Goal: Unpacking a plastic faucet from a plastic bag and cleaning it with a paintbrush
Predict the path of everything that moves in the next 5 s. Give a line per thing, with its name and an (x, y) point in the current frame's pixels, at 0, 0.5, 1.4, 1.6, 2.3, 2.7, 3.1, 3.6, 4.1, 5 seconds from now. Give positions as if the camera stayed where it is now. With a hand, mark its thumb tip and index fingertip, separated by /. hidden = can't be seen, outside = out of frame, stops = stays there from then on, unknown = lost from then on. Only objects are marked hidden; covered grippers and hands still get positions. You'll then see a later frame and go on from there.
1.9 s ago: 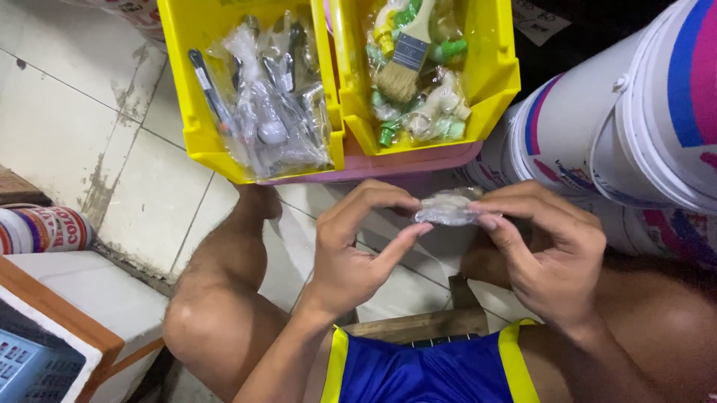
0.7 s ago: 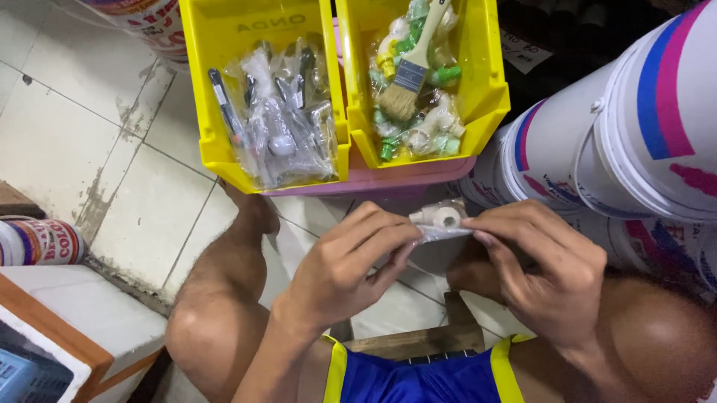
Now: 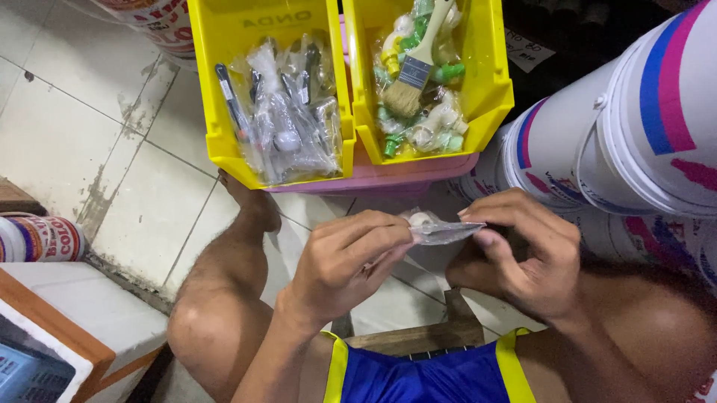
white plastic faucet: (418, 221) (439, 230) (426, 211) (424, 208) (433, 226) (426, 205) (414, 205) (409, 202) (431, 185) (439, 131)
clear plastic bag: (441, 228) (451, 238) (440, 174) (444, 174) (466, 195) (462, 181) (450, 183) (446, 193) (455, 176) (391, 135)
brown cross-shaped faucet handle: hidden hidden hidden hidden hidden hidden hidden hidden (415, 201) (408, 135)
left hand: (410, 243)/(406, 236) (434, 256)/(439, 192) (426, 224)/(417, 189) (428, 218)/(423, 187) (447, 246)/(441, 191) (416, 227)/(403, 185) (401, 221)/(389, 186) (398, 214)/(392, 185) (377, 206)/(370, 170) (327, 165)/(322, 129)
right hand: (477, 226)/(466, 221) (479, 252)/(466, 240) (456, 214)/(453, 199) (467, 209)/(462, 186) (512, 175)/(516, 167) (556, 162)/(562, 160) (520, 190)/(511, 172) (477, 232)/(459, 202) (534, 207)/(481, 183) (540, 166)/(486, 144)

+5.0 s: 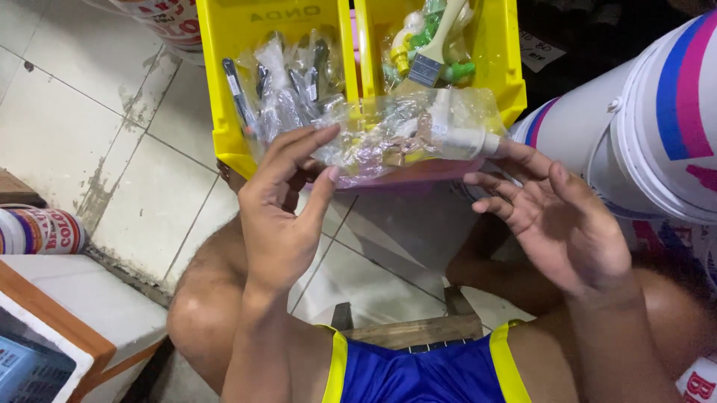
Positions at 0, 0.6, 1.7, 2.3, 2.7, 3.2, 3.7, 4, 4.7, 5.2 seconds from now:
white plastic faucet: (450, 132) (462, 111) (473, 108) (441, 184) (448, 195) (444, 203) (452, 204) (452, 207) (425, 186) (423, 188)
clear plastic bag: (403, 137) (352, 121) (299, 73) stops
brown hose nozzle: hidden hidden (425, 119) (408, 216) (419, 230) (425, 244) (429, 246) (431, 247) (446, 222) (445, 225)
brown cross-shaped faucet handle: (419, 137) (419, 121) (396, 135) stops
left hand: (336, 165)/(332, 129) (289, 153)/(279, 119) (253, 133)/(219, 95) (413, 200)/(408, 158) (422, 209)/(422, 183) (431, 220)/(430, 168) (438, 222)/(436, 173) (437, 224)/(438, 168) (424, 209)/(399, 181) (423, 210)/(415, 184)
right hand: (553, 170)/(497, 147) (570, 162)/(504, 134) (524, 191)/(512, 135) (508, 200)/(488, 183) (495, 188)/(486, 185) (491, 186)/(483, 182) (445, 215)/(471, 179) (458, 212)/(468, 182) (435, 232)/(442, 214) (432, 236)/(442, 218)

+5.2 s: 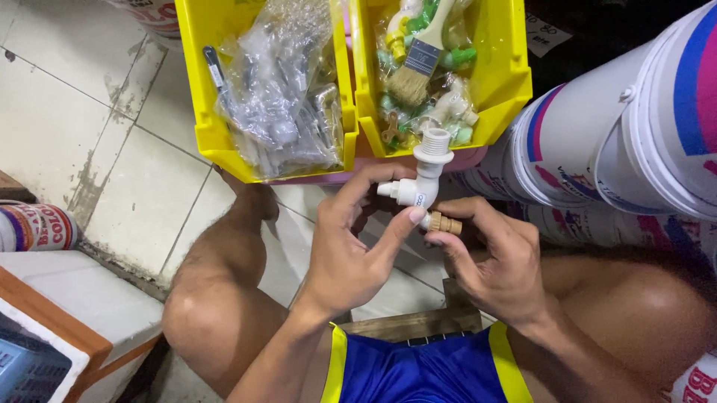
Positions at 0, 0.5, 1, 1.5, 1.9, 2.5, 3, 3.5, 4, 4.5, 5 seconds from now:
white plastic faucet: (421, 185) (414, 184) (440, 195) (406, 181) (405, 177) (357, 157) (330, 144) (335, 149) (319, 146) (354, 147) (374, 147)
brown hose nozzle: (445, 224) (443, 225) (452, 223) (439, 218) (439, 213) (451, 191) (412, 139) (401, 144) stops
paintbrush with red-tipped handle: (423, 56) (423, 56) (423, 56) (423, 56) (423, 56) (423, 56) (423, 56) (423, 56) (423, 56) (422, 50) (499, 95)
left hand: (421, 209)/(412, 181) (415, 206)/(403, 186) (435, 229)/(428, 200) (410, 202)/(396, 180) (405, 199)/(391, 176) (364, 180)/(343, 158) (336, 168)/(317, 145) (338, 173)/(321, 147) (328, 173)/(306, 148) (364, 173)/(344, 146) (381, 174)/(366, 129)
right hand: (431, 234)/(441, 215) (431, 236)/(438, 215) (450, 226)/(424, 220) (435, 239)/(455, 197) (453, 228)/(450, 188) (461, 200)/(466, 190) (419, 191)/(422, 142) (414, 199)/(409, 154) (433, 176)/(436, 135) (398, 109)/(407, 58) (473, 128)/(531, 90)

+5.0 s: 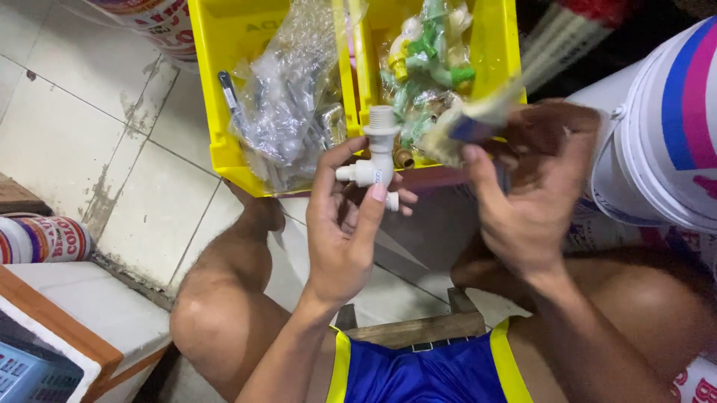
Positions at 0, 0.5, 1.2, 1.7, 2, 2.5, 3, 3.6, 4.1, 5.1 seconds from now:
white plastic faucet: (376, 163) (405, 182) (399, 195) (393, 191) (381, 186) (370, 165) (381, 171) (377, 169) (376, 172) (394, 173)
paintbrush with red-tipped handle: (493, 115) (544, 213) (520, 235) (511, 234) (509, 232) (489, 195) (511, 197) (512, 208) (509, 216) (529, 189)
left hand: (383, 189)/(369, 146) (412, 206)/(402, 169) (394, 218)/(387, 196) (388, 214)/(384, 187) (390, 200)/(375, 185) (370, 181)/(372, 154) (371, 191)/(385, 169) (382, 186)/(385, 167) (380, 192)/(385, 171) (400, 191)/(402, 172)
right hand: (471, 144)/(524, 110) (521, 208)/(547, 195) (513, 220)/(501, 205) (503, 216)/(491, 206) (505, 216)/(498, 202) (477, 186)/(465, 175) (495, 195)/(479, 183) (489, 203)/(475, 190) (484, 211)/(465, 196) (529, 186)/(511, 173)

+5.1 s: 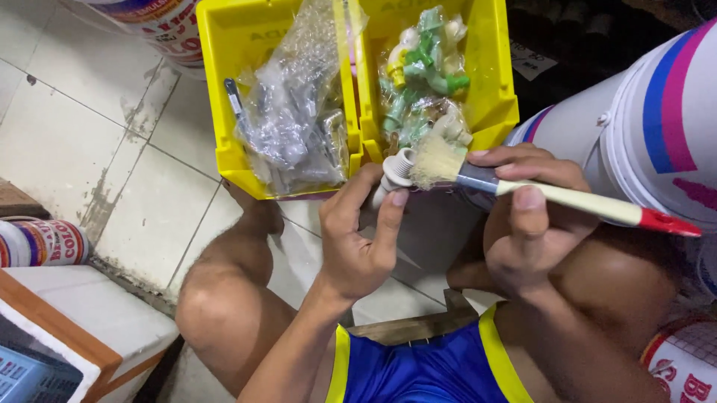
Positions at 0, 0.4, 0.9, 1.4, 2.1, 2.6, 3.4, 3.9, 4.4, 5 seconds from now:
white plastic faucet: (394, 176) (391, 175) (386, 177) (392, 185) (401, 196) (400, 195) (392, 187) (386, 176) (382, 166) (391, 197)
paintbrush with red-tipped handle: (521, 190) (521, 194) (510, 199) (517, 194) (529, 199) (530, 200) (520, 200) (509, 199) (502, 202) (502, 166)
left hand: (400, 193)/(402, 175) (396, 192)/(398, 174) (392, 196)/(391, 176) (396, 204)/(402, 186) (402, 213)/(419, 200) (401, 214)/(418, 200) (397, 205)/(401, 192) (377, 181)/(369, 161) (354, 168)/(360, 153) (395, 214)/(396, 204)
right hand: (521, 187)/(505, 175) (513, 196)/(499, 177) (499, 197)/(487, 181) (514, 193)/(499, 175) (524, 206)/(512, 186) (523, 204)/(513, 183) (514, 201)/(500, 185) (504, 203)/(492, 185) (497, 202)/(481, 189) (504, 170)/(499, 139)

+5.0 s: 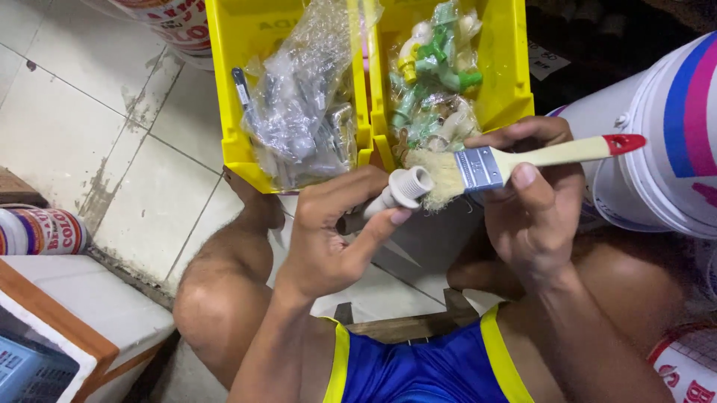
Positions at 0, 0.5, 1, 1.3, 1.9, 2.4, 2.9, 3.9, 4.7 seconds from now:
white plastic faucet: (401, 193) (396, 222) (386, 184) (395, 170) (388, 168) (402, 170) (407, 179) (421, 183) (385, 142)
paintbrush with red-tipped handle: (515, 163) (512, 150) (542, 162) (553, 186) (541, 175) (533, 176) (530, 163) (547, 186) (480, 207)
left hand: (406, 210)/(406, 200) (427, 222)/(421, 248) (397, 183)/(412, 200) (393, 179)/(410, 172) (407, 183)/(386, 166) (412, 190)/(399, 158) (407, 199)/(411, 163) (422, 195)/(421, 205) (403, 176)/(412, 143)
right hand: (518, 167)/(513, 136) (521, 160)/(523, 126) (518, 168)/(518, 162) (545, 193)/(516, 146) (559, 180)/(539, 164) (537, 172)/(523, 162) (533, 159)/(518, 149) (521, 201)/(531, 197) (481, 250)/(458, 213)

